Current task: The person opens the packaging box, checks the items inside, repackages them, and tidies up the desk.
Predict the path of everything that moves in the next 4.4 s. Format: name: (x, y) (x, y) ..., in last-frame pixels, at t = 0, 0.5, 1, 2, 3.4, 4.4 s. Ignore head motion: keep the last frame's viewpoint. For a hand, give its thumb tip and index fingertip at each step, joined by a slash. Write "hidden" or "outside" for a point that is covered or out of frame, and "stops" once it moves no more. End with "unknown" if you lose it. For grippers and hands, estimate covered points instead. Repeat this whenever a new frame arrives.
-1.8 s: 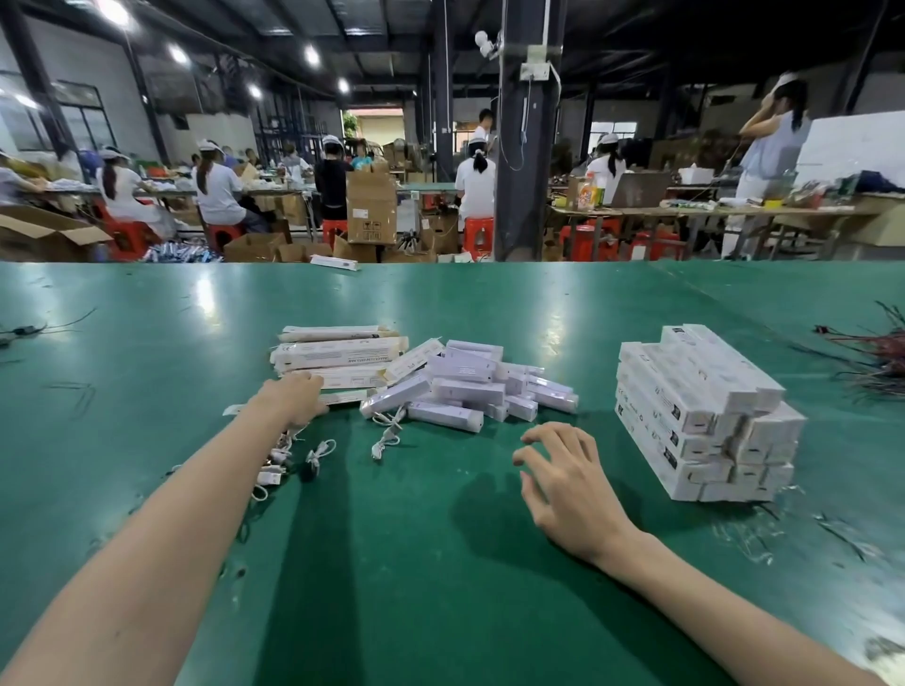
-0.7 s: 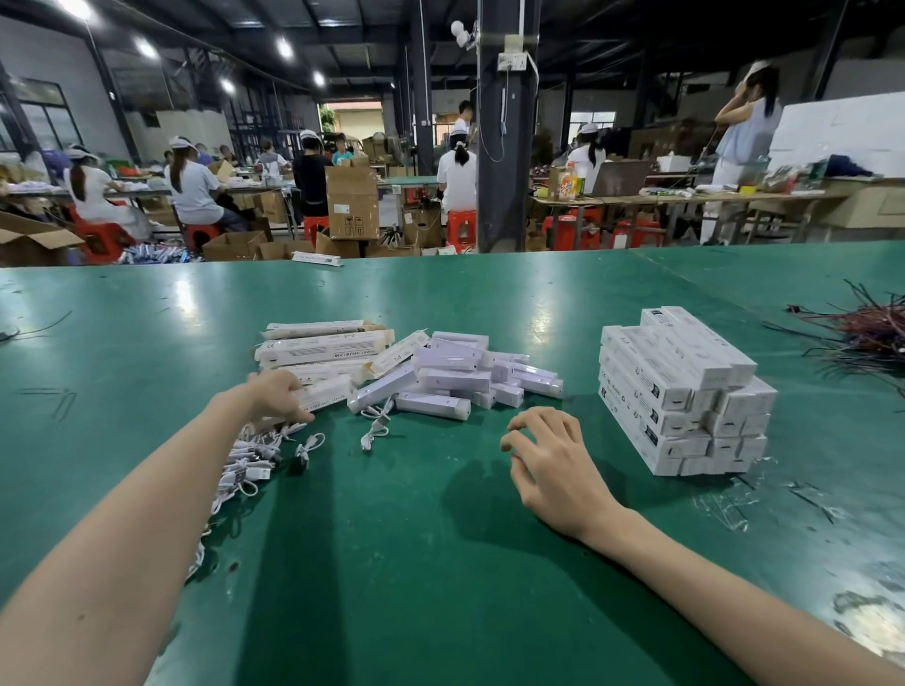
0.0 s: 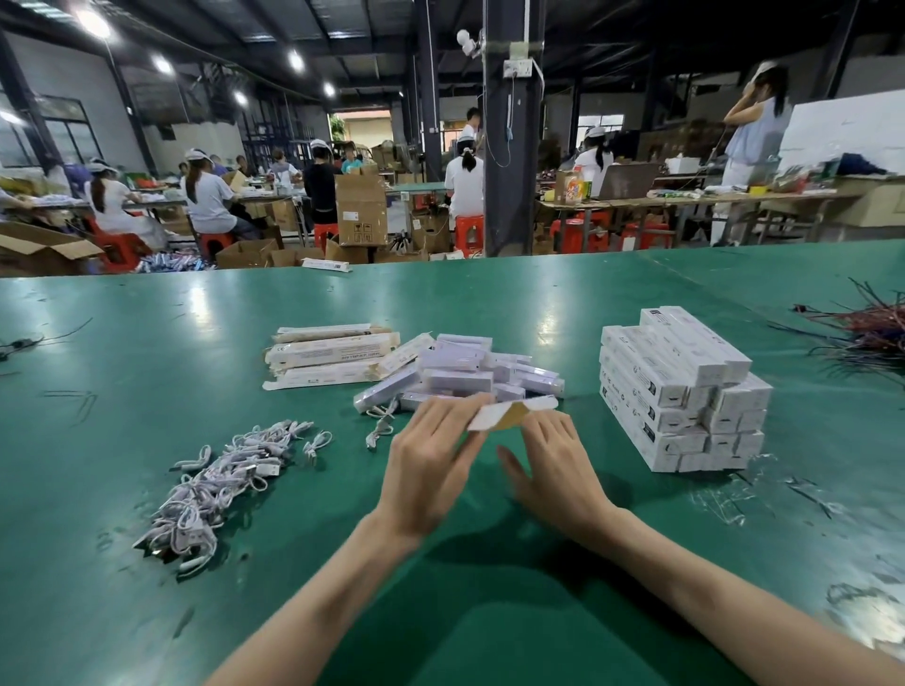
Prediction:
white packaging box: (502, 414) (471, 405) (537, 461) (571, 494) (596, 505) (486, 441)
left hand: (481, 416)/(485, 394) (506, 435)/(454, 380) (495, 426)/(468, 380) (492, 442)/(490, 420) (508, 453)/(512, 441) (532, 465)/(502, 438)
right hand: (504, 453)/(507, 416) (486, 451)/(489, 378) (504, 428)/(482, 379) (522, 473)/(493, 420) (523, 465)/(497, 426) (473, 482)/(468, 419)

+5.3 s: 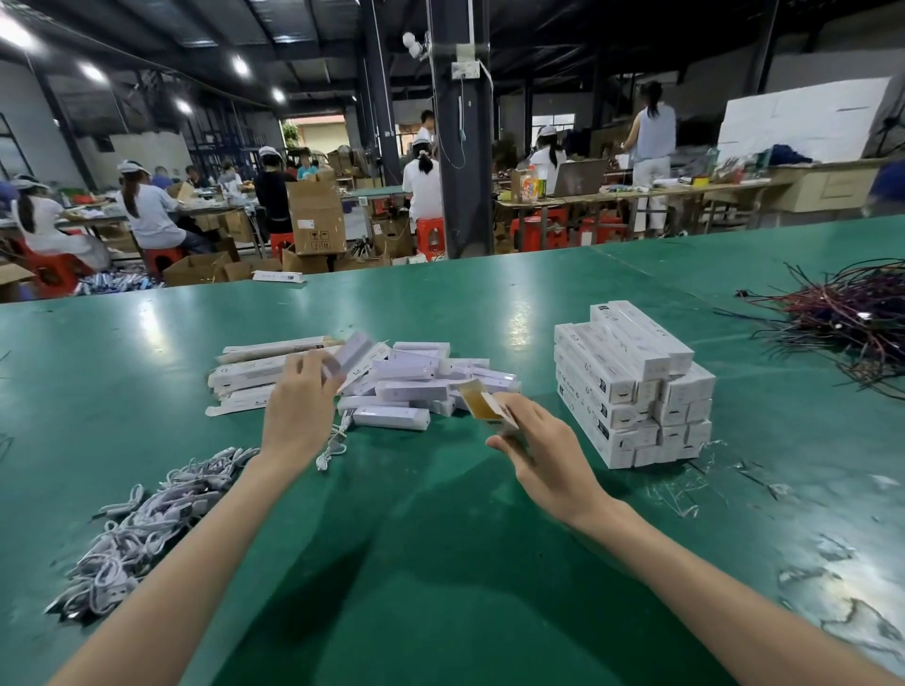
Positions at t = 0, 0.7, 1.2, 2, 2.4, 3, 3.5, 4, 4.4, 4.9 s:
white packaging box: (498, 413) (495, 414) (490, 420) (458, 438) (463, 427) (458, 423) (461, 426) (460, 436) (462, 432) (466, 423)
pale lavender light bar: (344, 358) (409, 426) (407, 422) (384, 411) hidden hidden hidden hidden hidden hidden
left hand: (336, 372)/(330, 366) (401, 446)/(398, 413) (398, 428)/(404, 399) (400, 423)/(400, 392) (422, 406)/(423, 394) (410, 407)/(410, 392) (415, 403)/(420, 392) (426, 422)/(421, 408) (428, 417)/(422, 404) (433, 418)/(436, 382)
right hand: (493, 438)/(488, 402) (495, 441)/(490, 407) (502, 444)/(486, 407) (484, 467)/(448, 407) (488, 461)/(452, 412) (477, 465)/(458, 413) (491, 464)/(461, 419) (485, 467)/(458, 415) (488, 463)/(459, 408) (483, 454)/(466, 403)

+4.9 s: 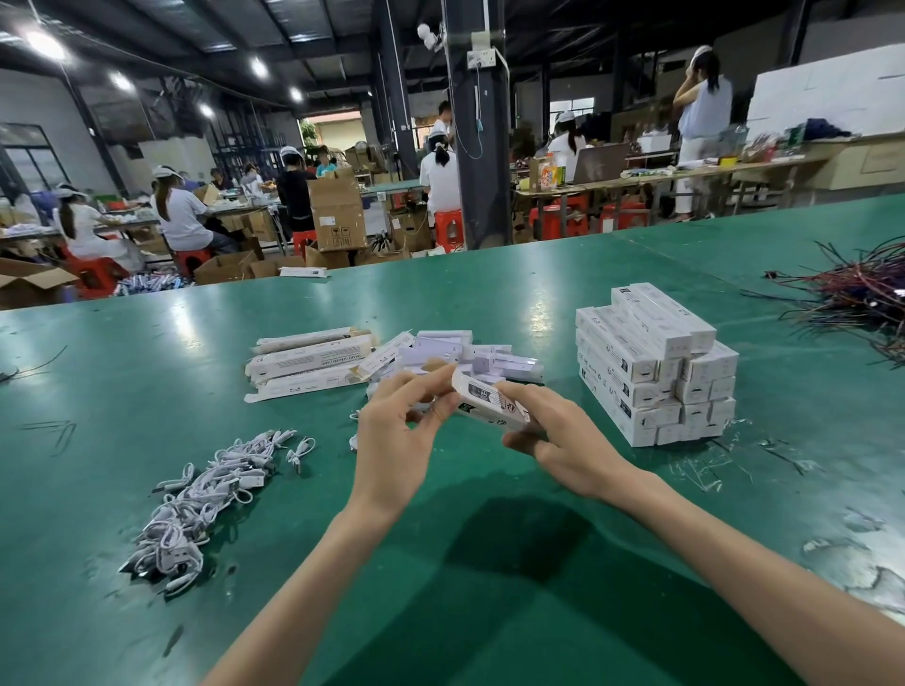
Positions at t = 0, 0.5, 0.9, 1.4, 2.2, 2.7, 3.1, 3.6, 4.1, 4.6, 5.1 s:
white packaging box: (491, 402) (527, 358) (517, 382) (514, 387) (500, 407) (492, 421) (479, 433) (482, 429) (558, 505) stops
coiled white USB cable: (353, 441) (362, 440) (366, 440) (396, 427) (431, 411) (439, 409) hidden hidden hidden hidden hidden
left hand: (460, 396)/(462, 362) (372, 391)/(367, 363) (353, 436)/(349, 411) (393, 422)/(410, 411) (433, 407)/(431, 387) (443, 416)/(436, 392) (439, 425)/(445, 411) (454, 423)/(436, 389) (480, 444)/(448, 408) (480, 452)/(440, 416) (461, 430)/(477, 428)
right hand: (507, 433)/(490, 384) (511, 398)/(529, 359) (494, 417)/(521, 386) (496, 425)/(517, 391) (507, 431)/(505, 399) (506, 436)/(497, 409) (497, 446)/(481, 417) (495, 469)/(459, 397) (487, 469)/(463, 432) (481, 468)/(482, 433) (478, 471)/(475, 439)

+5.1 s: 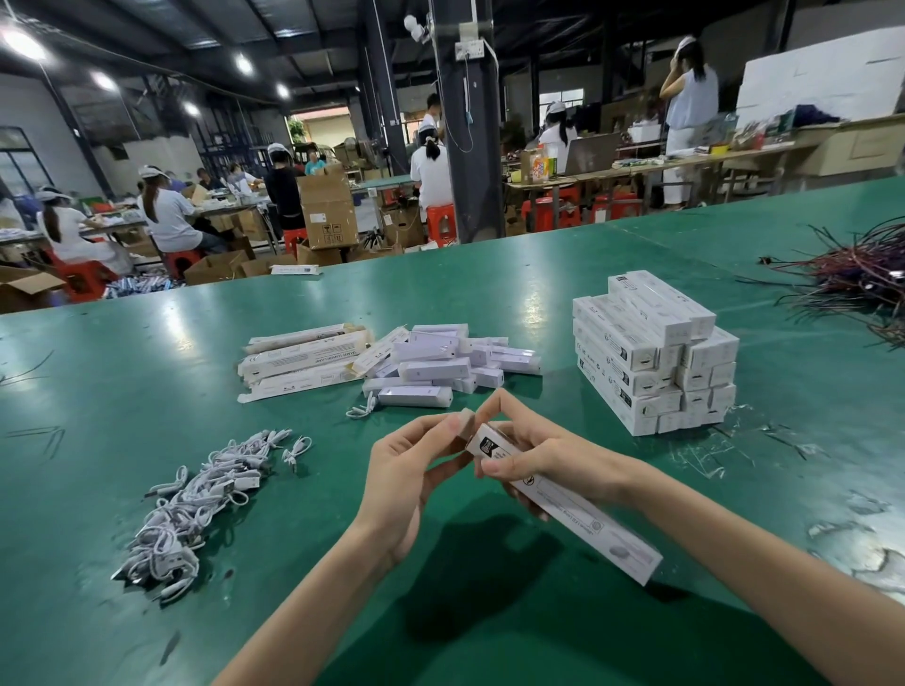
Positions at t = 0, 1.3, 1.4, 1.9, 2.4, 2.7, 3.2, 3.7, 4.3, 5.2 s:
white packaging box: (561, 504) (567, 505) (568, 503) (554, 446) (615, 299) (618, 306) (626, 308) stops
pile of flat white boxes: (303, 359) (303, 359) (303, 359) (303, 359) (303, 359) (303, 359) (303, 359) (319, 353) (301, 362) (273, 391)
left hand: (460, 424)/(477, 421) (471, 459)/(474, 453) (465, 454)/(479, 449) (518, 470)/(470, 381) (503, 478)/(484, 405) (497, 478)/(491, 419) (390, 391)/(386, 370) (323, 338)/(308, 325) (362, 329)/(352, 332) (372, 361)/(366, 374)
right hand: (479, 465)/(475, 432) (483, 476)/(466, 427) (483, 471)/(469, 425) (514, 391)/(491, 347) (616, 316)/(641, 309) (628, 329)/(654, 319) (633, 326)/(680, 303) (488, 432)/(490, 416) (483, 418)/(494, 441) (492, 437)/(499, 441)

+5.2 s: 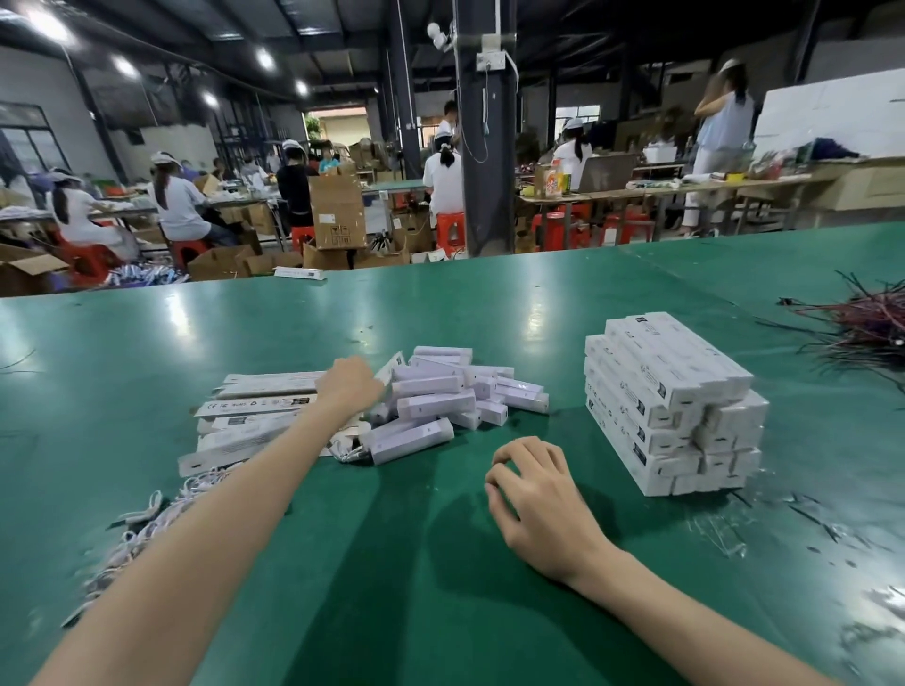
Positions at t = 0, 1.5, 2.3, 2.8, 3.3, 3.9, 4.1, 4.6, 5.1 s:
white packaging box: (382, 375) (492, 500) (536, 463) (562, 547) (576, 566) (577, 570) (583, 570) (523, 540) (461, 477)
left hand: (370, 386)/(363, 399) (465, 520)/(474, 465) (501, 487)/(459, 410) (480, 467)/(484, 430) (451, 448)/(470, 445) (476, 477)/(475, 486) (479, 482)/(483, 488) (533, 566)/(548, 488) (506, 499)/(496, 476)
right hand: (493, 486)/(499, 490) (456, 525)/(456, 461) (498, 470)/(511, 387) (503, 519)/(478, 427) (487, 505)/(474, 468) (481, 512)/(476, 449) (485, 510)/(472, 447) (511, 464)/(509, 444) (470, 519)/(456, 449)

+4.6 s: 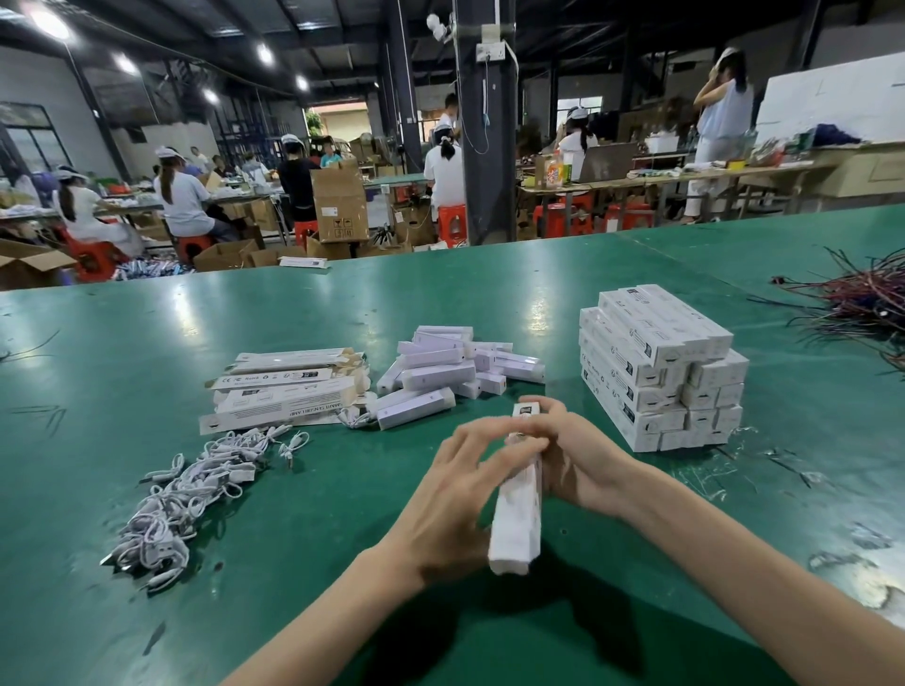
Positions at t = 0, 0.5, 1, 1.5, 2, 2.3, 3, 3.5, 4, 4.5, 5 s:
white packaging box: (519, 488) (460, 428) (485, 409) (486, 412) (509, 400) (532, 392) (523, 406) (519, 416) (522, 419) (524, 416) (520, 422)
pale lavender light bar: (414, 409) (414, 409) (414, 409) (410, 416) (366, 367) hidden hidden hidden hidden (412, 415) (406, 427)
left hand: (527, 507)/(541, 435) (501, 444)/(492, 424) (302, 435)/(294, 425) (405, 425)/(393, 407) (368, 381)/(370, 371) (408, 397)/(414, 365) (371, 398)/(402, 366) (386, 403)/(412, 381) (396, 400)/(422, 376) (407, 388)/(409, 388) (430, 398)/(423, 385)
right hand: (507, 421)/(505, 403) (469, 465)/(456, 403) (483, 442)/(476, 407) (484, 441)/(480, 406) (515, 428)/(510, 387) (523, 421)/(522, 381) (537, 434)/(514, 393) (537, 425)/(500, 389) (544, 431)/(499, 389) (550, 432)/(506, 385) (546, 437)/(501, 393)

